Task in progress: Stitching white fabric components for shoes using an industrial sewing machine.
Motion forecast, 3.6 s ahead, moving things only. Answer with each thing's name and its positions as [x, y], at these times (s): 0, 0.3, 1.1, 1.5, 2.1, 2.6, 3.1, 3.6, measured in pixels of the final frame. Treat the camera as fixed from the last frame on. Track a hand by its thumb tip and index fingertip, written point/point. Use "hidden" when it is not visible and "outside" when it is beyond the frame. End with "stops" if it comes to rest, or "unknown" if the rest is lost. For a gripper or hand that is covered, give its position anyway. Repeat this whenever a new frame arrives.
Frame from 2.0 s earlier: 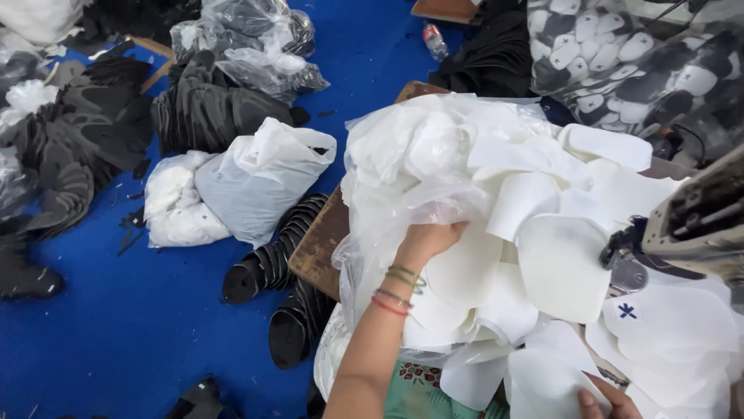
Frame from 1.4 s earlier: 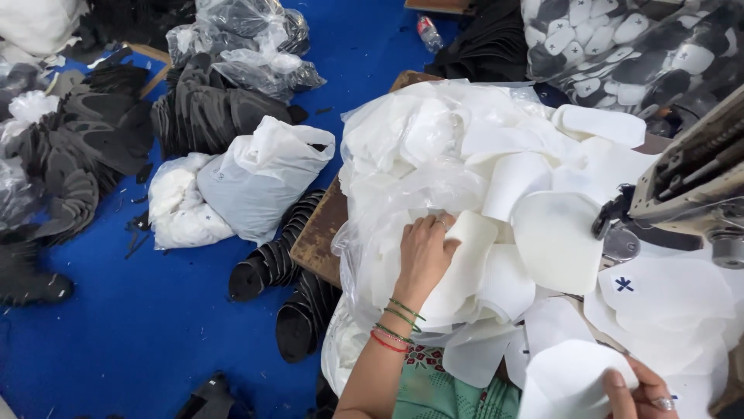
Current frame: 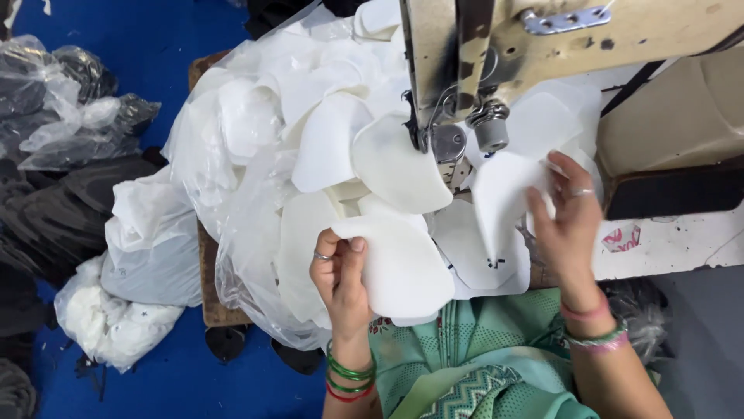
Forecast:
plain white foam piece: [507, 200] [544, 196] stops
white foam shoe tongue piece: [399, 265] [383, 236] [485, 252] [446, 271] [494, 243] [483, 282] [445, 249] [449, 258]
white fabric piece with blue star logo: [467, 247] [488, 264] [563, 229] [525, 256] hidden hidden hidden hidden
left hand: [358, 243]/[360, 236] [355, 240]/[342, 217] [453, 251]/[443, 225] [418, 280]/[410, 246] [478, 260]/[469, 221] [454, 273]/[444, 234] [441, 254]/[435, 228] [435, 251]/[430, 231]
right hand: [546, 191]/[562, 166] [507, 234]/[519, 211] [594, 221]/[596, 207] [525, 239]/[518, 228] [535, 245]/[520, 226] [508, 267]/[496, 247] [515, 275]/[500, 248] [510, 277]/[504, 261]

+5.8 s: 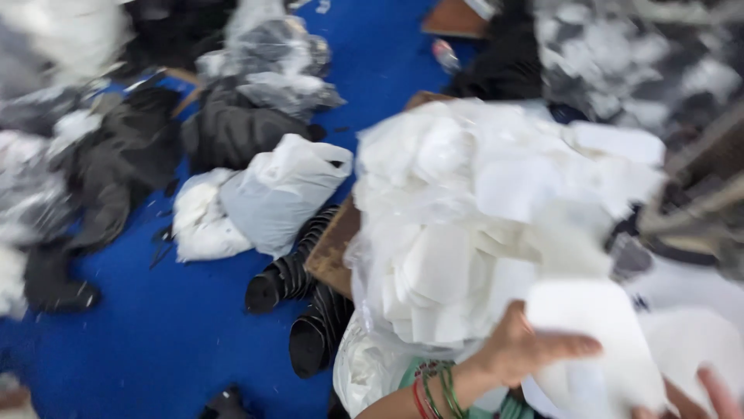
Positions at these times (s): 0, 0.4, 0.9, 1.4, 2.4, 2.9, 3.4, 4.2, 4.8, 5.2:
white foam shoe tongue piece: [591, 347] [586, 323] [598, 320] [556, 245] [572, 231] [562, 215] [560, 220] [548, 215] [546, 227] [549, 224]
left hand: [591, 350]/[595, 312] [579, 330]/[576, 306] [585, 320]/[580, 304] [546, 238]/[537, 231] [552, 300]/[532, 254] [559, 255]/[552, 233] [560, 258]/[554, 231] [545, 272]/[538, 239] [530, 260]/[527, 226] [550, 268]/[541, 228]

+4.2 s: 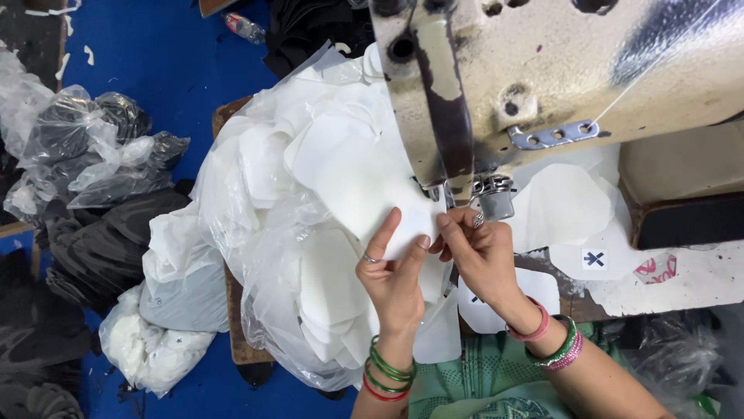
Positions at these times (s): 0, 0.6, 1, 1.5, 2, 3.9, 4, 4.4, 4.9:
white foam shoe tongue piece: [381, 200] [389, 211] [387, 210] [375, 196] [381, 206] [420, 216] [417, 209] stops
white fabric piece with blue star logo: [507, 300] [507, 300] [507, 300] [507, 300] [507, 300] [507, 300] [519, 285] [517, 283] [538, 256]
left hand: [423, 243]/[399, 213] [405, 239]/[385, 203] [424, 239]/[396, 199] [418, 217]/[388, 186] [428, 234]/[405, 201] [442, 276]/[450, 266] [471, 290]/[485, 277] [482, 292]/[494, 282] [352, 294]/[349, 277]
right hand: [443, 220]/[436, 232] [438, 237]/[431, 237] [446, 223]/[443, 229] [439, 228]/[436, 231] [437, 222]/[433, 231] unknown

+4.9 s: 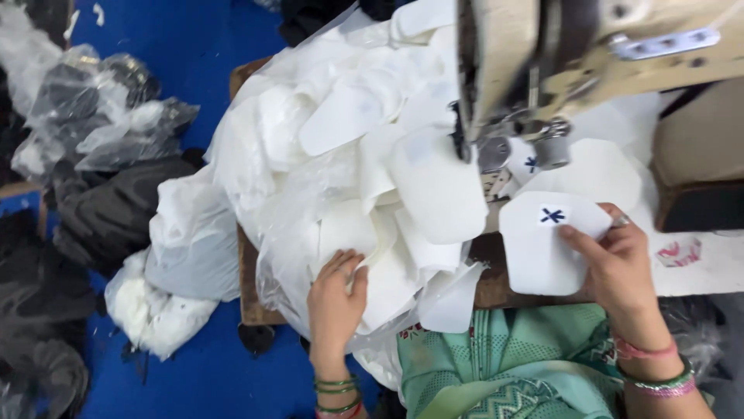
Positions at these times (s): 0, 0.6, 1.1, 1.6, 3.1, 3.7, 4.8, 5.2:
white fabric piece with blue star logo: [551, 242] [573, 252] hidden hidden hidden hidden hidden hidden
white foam shoe tongue piece: [346, 236] [372, 264] [523, 293] [533, 296] [484, 267] [505, 259] [419, 177] [411, 152]
left hand: [359, 272]/[357, 256] [337, 239]/[341, 224] [541, 277]/[542, 251] [526, 262]/[522, 213] [484, 261]/[476, 244] [509, 244]/[503, 227] [433, 237]/[419, 194] [439, 183]/[425, 164]
right hand: [566, 230]/[573, 214] [591, 231]/[592, 217] [572, 240]/[535, 232] [573, 262]/[544, 249] [553, 281]/[539, 264] [581, 277]/[572, 266] [462, 193]/[463, 196] [712, 173]/[712, 159]

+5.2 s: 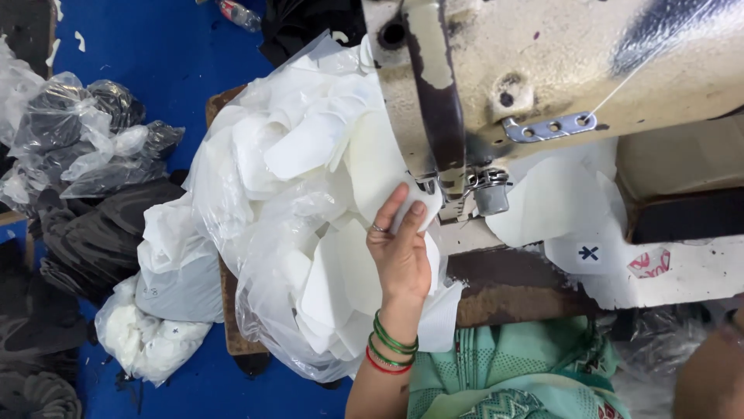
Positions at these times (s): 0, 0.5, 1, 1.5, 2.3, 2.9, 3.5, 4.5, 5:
white foam shoe tongue piece: [389, 177] [382, 179] [376, 179] [379, 202] [376, 205] [375, 196] [383, 203] [393, 221] [389, 213]
left hand: [418, 209]/[403, 189] [417, 203]/[401, 183] [401, 225]/[398, 196] [426, 236]/[411, 198] [420, 239]/[393, 197] [419, 218]/[390, 185] [410, 230]/[396, 195] [404, 265]/[375, 231] [418, 250]/[388, 221]
right hand: [683, 196]/[683, 181] [660, 210]/[670, 193] [436, 222]/[429, 219] [442, 212]/[434, 223] [438, 225]/[434, 228] [441, 212]/[435, 220] [429, 221]/[428, 231] [437, 225]/[432, 231] unknown

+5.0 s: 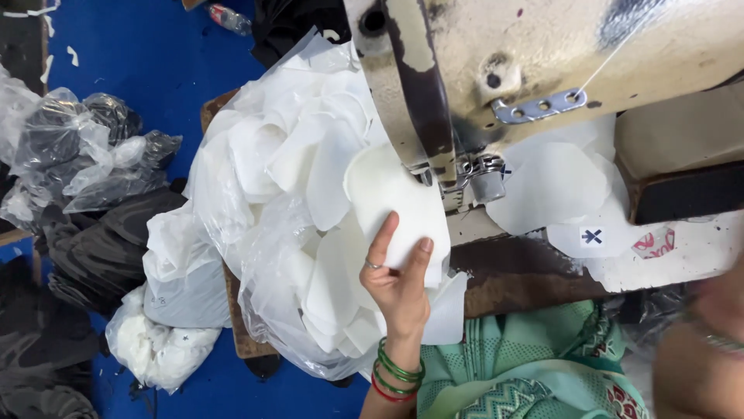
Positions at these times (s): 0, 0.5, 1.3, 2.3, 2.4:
plain white foam piece: [551, 185] [551, 185] [565, 204] [563, 155] [563, 155]
white foam shoe tongue piece: [398, 209] [378, 203] [411, 187] stops
white foam shoe tongue piece: hidden [382, 282] [335, 285] [457, 253] [431, 254]
left hand: [428, 245]/[397, 216] [354, 238]/[346, 229] [364, 295]/[352, 262] [421, 262]/[419, 245] [396, 266]/[391, 248]

